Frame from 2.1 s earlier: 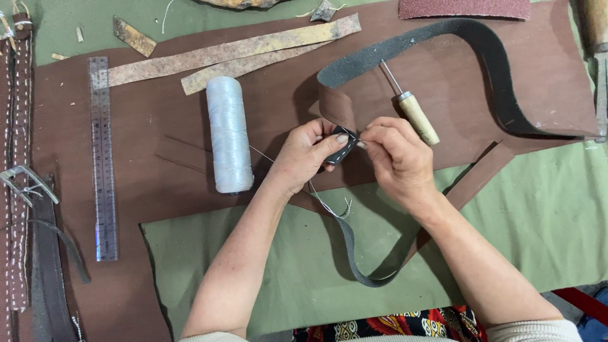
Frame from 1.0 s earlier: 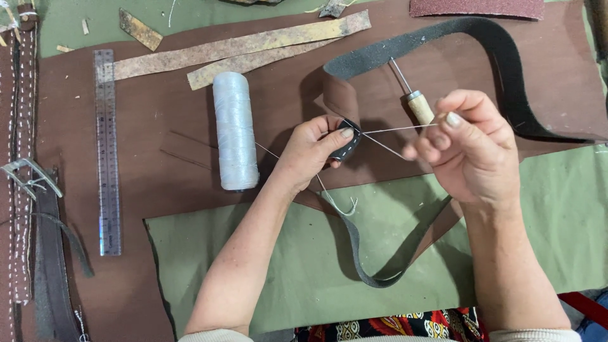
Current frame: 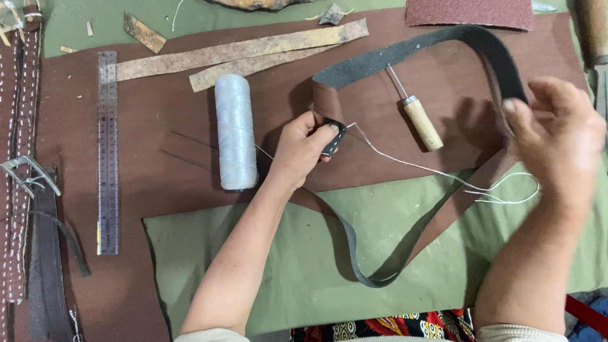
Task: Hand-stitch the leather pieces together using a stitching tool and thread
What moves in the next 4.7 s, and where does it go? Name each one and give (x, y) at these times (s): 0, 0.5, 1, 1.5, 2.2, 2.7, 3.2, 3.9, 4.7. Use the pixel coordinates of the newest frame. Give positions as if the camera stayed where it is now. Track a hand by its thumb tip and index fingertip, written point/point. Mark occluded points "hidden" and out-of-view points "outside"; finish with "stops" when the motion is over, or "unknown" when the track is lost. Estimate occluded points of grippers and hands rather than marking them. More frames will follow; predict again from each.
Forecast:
stitched leather strap: (334, 137) (340, 144) (349, 144) (342, 133) (347, 134) (344, 135) (345, 138) (346, 140) (348, 142)
wooden-handled stitching awl: (416, 111) (416, 111) (416, 111) (416, 111) (481, 152) (459, 110) (534, 122) (376, 155) (375, 153)
left hand: (334, 127)/(331, 135) (335, 139)/(336, 141) (346, 141)/(334, 146) (335, 132)/(334, 133) (343, 132)/(348, 129) (343, 132)/(346, 136) (342, 139)/(352, 132) (352, 128)/(352, 132) (354, 131)/(355, 135)
right hand: (505, 110)/(519, 89) (302, 71)/(295, 59) (474, 37)/(477, 24) (555, 15)/(583, 3) (475, 150)/(472, 134) (469, 141)/(457, 106) (531, 155)/(530, 130) (381, 165)/(368, 150) (378, 163)/(366, 148)

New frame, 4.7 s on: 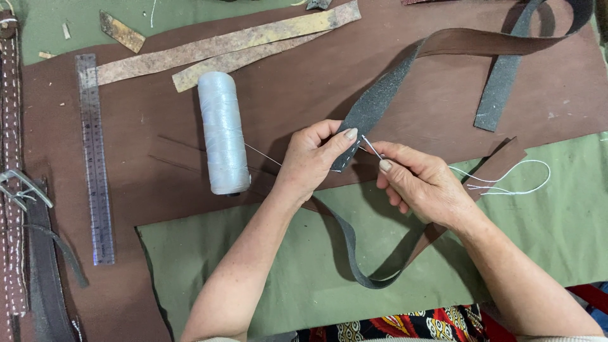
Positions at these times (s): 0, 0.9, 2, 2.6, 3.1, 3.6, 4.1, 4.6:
stitched leather strap: (351, 143) (355, 141) (344, 125) (335, 124) (335, 121) (352, 120) (343, 119) (362, 105)
wooden-handled stitching awl: (380, 158) (375, 159) (395, 179) (373, 148) (367, 154) (375, 158) (368, 183) (312, 142)
left hand: (356, 132)/(358, 135) (355, 147)/(357, 139) (346, 130)/(348, 126) (337, 128)/(337, 123) (335, 126)/(335, 119) (338, 128)/(342, 122) (345, 126)/(323, 89) (355, 147)/(357, 122)
right hand: (383, 164)/(370, 148) (386, 170)/(373, 146) (394, 158)/(365, 146) (385, 166)/(375, 151) (369, 167)/(366, 150) (376, 170)/(377, 144) (381, 178)/(363, 159) (334, 174)/(325, 153)

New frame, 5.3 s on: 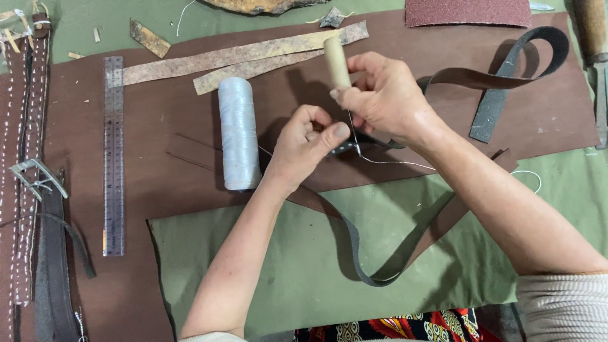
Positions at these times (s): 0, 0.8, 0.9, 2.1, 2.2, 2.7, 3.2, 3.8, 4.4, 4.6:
stitched leather strap: (350, 146) (334, 130) (335, 129) (377, 141) (378, 142) (362, 144) (358, 142) (365, 141) (363, 144) (360, 151)
wooden-handled stitching awl: (340, 78) (337, 92) (338, 93) (356, 101) (356, 101) stops
white thread: (418, 165) (418, 165) (447, 175) (386, 148) (386, 147) (376, 150) (379, 150) (391, 143) (378, 145) (470, 180)
left hand: (348, 132)/(332, 126) (347, 131)/(352, 123) (348, 131)/(352, 123) (366, 146)/(369, 137) (366, 147)/(370, 139) (368, 143)/(373, 138) (366, 141)/(370, 135) (367, 143)/(370, 136) (368, 143)/(375, 130) (369, 145)/(378, 139)
right hand: (333, 93)/(336, 77) (357, 147)/(367, 124) (355, 143)/(363, 123) (390, 151)/(381, 151) (391, 150)/(384, 150) (376, 168)/(371, 165) (384, 158)/(377, 157) (401, 143)/(396, 144) (386, 149)/(381, 147) (382, 151)/(379, 150)

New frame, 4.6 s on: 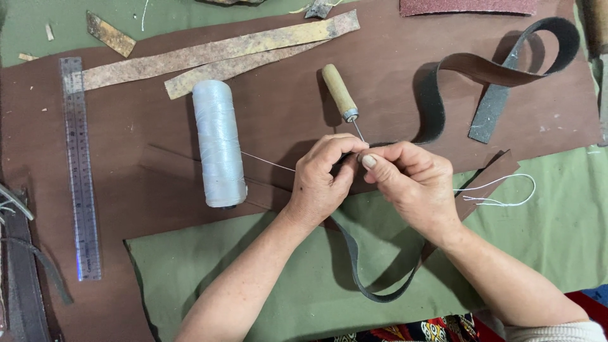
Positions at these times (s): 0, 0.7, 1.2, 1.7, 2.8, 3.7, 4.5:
stitched leather strap: (346, 158) (372, 149) (366, 155) (366, 155) (376, 156) stops
wooden-handled stitching awl: (345, 104) (344, 105) (336, 105) (342, 95) (364, 79) (368, 79) (376, 86)
white thread: (462, 190) (434, 191) (400, 199) (400, 194) stops
left hand: (355, 151)/(364, 145) (354, 153)/(361, 149) (344, 154)/(353, 150) (345, 152)/(353, 148) (353, 157)/(359, 152) (356, 162)/(364, 159) (354, 163)/(359, 158)
right hand: (369, 157)/(366, 155) (346, 213)/(349, 184) (320, 92)/(340, 61) (329, 82)/(336, 58) (350, 65)/(362, 30) (353, 68)/(366, 37) (365, 57)/(378, 27)

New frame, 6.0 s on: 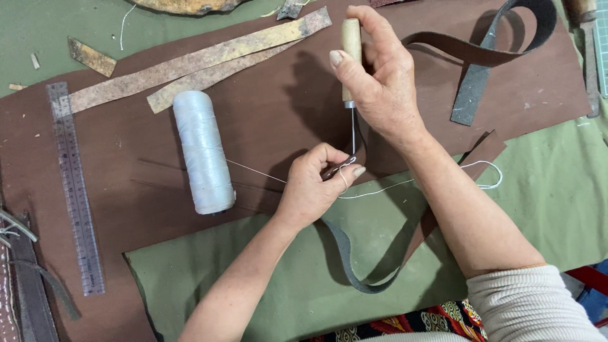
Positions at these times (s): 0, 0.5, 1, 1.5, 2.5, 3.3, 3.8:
stitched leather strap: (342, 166) (341, 164) (351, 160) (351, 164) (359, 157) (353, 158) (345, 148)
left hand: (360, 168)/(347, 168) (347, 162)/(353, 146) (342, 159)/(345, 152) (338, 150)/(344, 151) (337, 156)/(349, 154) (331, 155)/(342, 154) (334, 152)/(327, 142)
right hand: (337, 54)/(346, 13) (334, 60)/(351, 15) (323, 70)/(350, 19) (322, 69)/(347, 28) (330, 60)/(340, 33) (330, 57)/(338, 64) (340, 74)/(326, 53)

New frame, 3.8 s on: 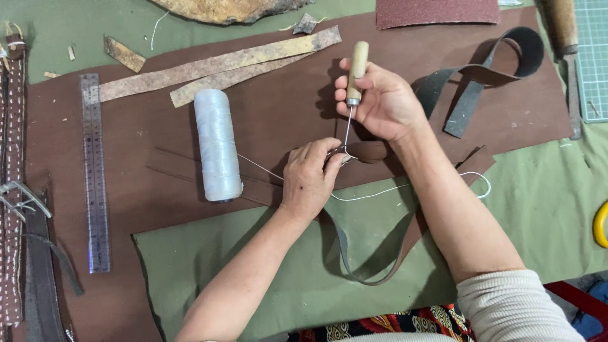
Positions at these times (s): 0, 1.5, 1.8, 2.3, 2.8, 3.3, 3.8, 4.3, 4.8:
stitched leather strap: (353, 152) (344, 163) (345, 170) (348, 166) (347, 166) (345, 165) (350, 174) (350, 169) (369, 172)
wooden-handled stitching awl: (354, 91) (359, 103) (377, 112) (377, 105) (370, 104) (370, 102) (372, 111) (371, 106) (365, 112)
left hand: (343, 155)/(337, 145) (355, 166)/(356, 161) (359, 172)/(364, 167) (361, 168)/(361, 162) (360, 169)/(357, 163) (357, 167)/(357, 162) (364, 177)/(371, 173) (363, 172)/(368, 166) (359, 170)/(363, 162)
right hand: (354, 84)/(343, 64) (361, 85)/(349, 79) (373, 55)/(367, 72) (376, 59)/(363, 65) (350, 80)/(368, 47) (358, 80)/(372, 61) (371, 65)/(359, 74) (371, 58)/(360, 71) (364, 60)/(358, 63)

